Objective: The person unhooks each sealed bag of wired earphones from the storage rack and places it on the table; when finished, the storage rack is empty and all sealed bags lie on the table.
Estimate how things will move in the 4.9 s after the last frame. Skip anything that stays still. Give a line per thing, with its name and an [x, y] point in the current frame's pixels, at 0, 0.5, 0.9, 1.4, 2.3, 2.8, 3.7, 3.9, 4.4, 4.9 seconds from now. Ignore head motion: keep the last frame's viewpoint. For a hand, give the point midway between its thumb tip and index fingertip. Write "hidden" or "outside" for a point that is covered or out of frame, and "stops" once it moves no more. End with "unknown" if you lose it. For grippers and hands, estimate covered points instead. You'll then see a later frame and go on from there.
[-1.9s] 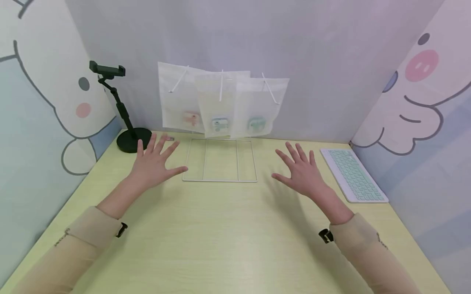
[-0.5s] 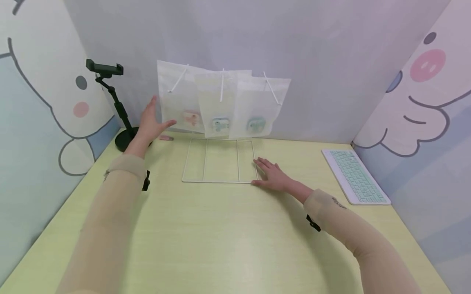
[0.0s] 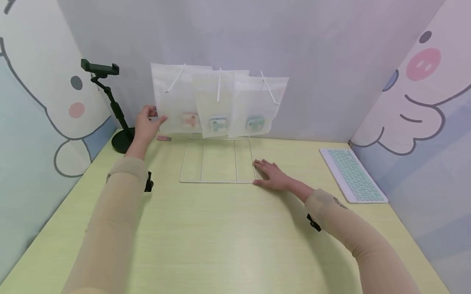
sealed bag with pink earphones: [178, 100] [176, 102] [171, 103] [163, 104] [144, 107] [138, 115] [132, 126] [132, 138] [120, 158] [107, 175]
left hand: [159, 111] [158, 117] [149, 118] [133, 114] [104, 113] [93, 121] [84, 132] [83, 135] [79, 158] [76, 179]

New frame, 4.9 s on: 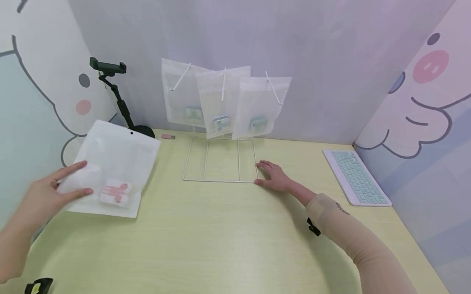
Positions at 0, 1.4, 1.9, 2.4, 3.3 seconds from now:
sealed bag with pink earphones: [113, 170] [118, 185] stops
left hand: [82, 174] [92, 193] [112, 161] [143, 118] [166, 93]

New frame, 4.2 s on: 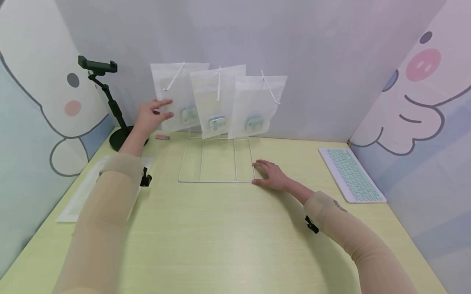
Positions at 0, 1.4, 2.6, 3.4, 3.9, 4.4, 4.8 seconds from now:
sealed bag with light blue earphones: [178, 96] [161, 105] [145, 112] [139, 124] [137, 126] [146, 161] [148, 187]
left hand: [170, 105] [146, 115] [120, 118] [111, 130] [106, 137] [122, 165] [133, 184]

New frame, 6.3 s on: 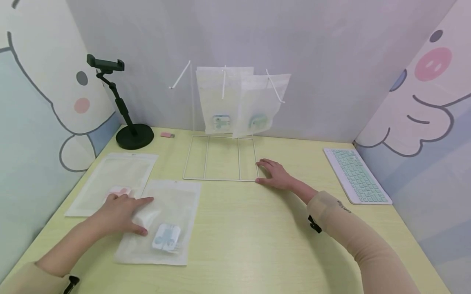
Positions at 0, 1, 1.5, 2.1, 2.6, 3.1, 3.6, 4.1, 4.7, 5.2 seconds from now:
glossy sealed bag with light blue earphones: [220, 102] [220, 102] [220, 102] [220, 102] [220, 102] [221, 102] [217, 103] [211, 102] [204, 103] [202, 101]
left hand: [148, 221] [167, 169] [186, 132] [196, 106] [201, 104] [204, 111] [195, 109] [186, 107] [175, 99] [181, 105]

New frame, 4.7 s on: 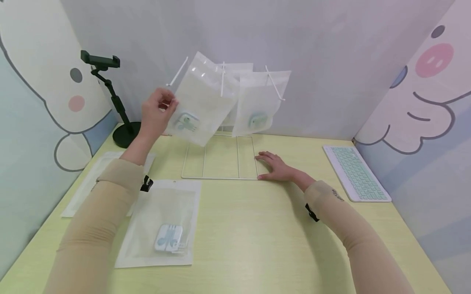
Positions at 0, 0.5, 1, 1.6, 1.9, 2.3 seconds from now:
glossy sealed bag with light blue earphones: [202, 100] [201, 99] [200, 97] [195, 100] [194, 99] [190, 101]
left hand: [172, 97] [179, 103] [175, 106] [169, 111] [167, 107] [164, 108]

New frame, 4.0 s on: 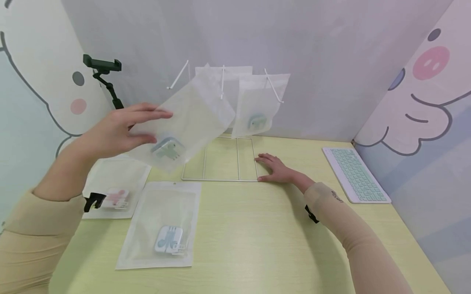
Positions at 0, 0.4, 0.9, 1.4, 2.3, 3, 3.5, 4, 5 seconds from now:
glossy sealed bag with light blue earphones: [183, 121] [183, 126] [181, 124] [179, 131] [165, 163] [182, 194] [199, 203] [210, 214] [228, 223]
left hand: [160, 130] [156, 132] [151, 133] [151, 138] [145, 167] [170, 192] [189, 202] [198, 215] [210, 228]

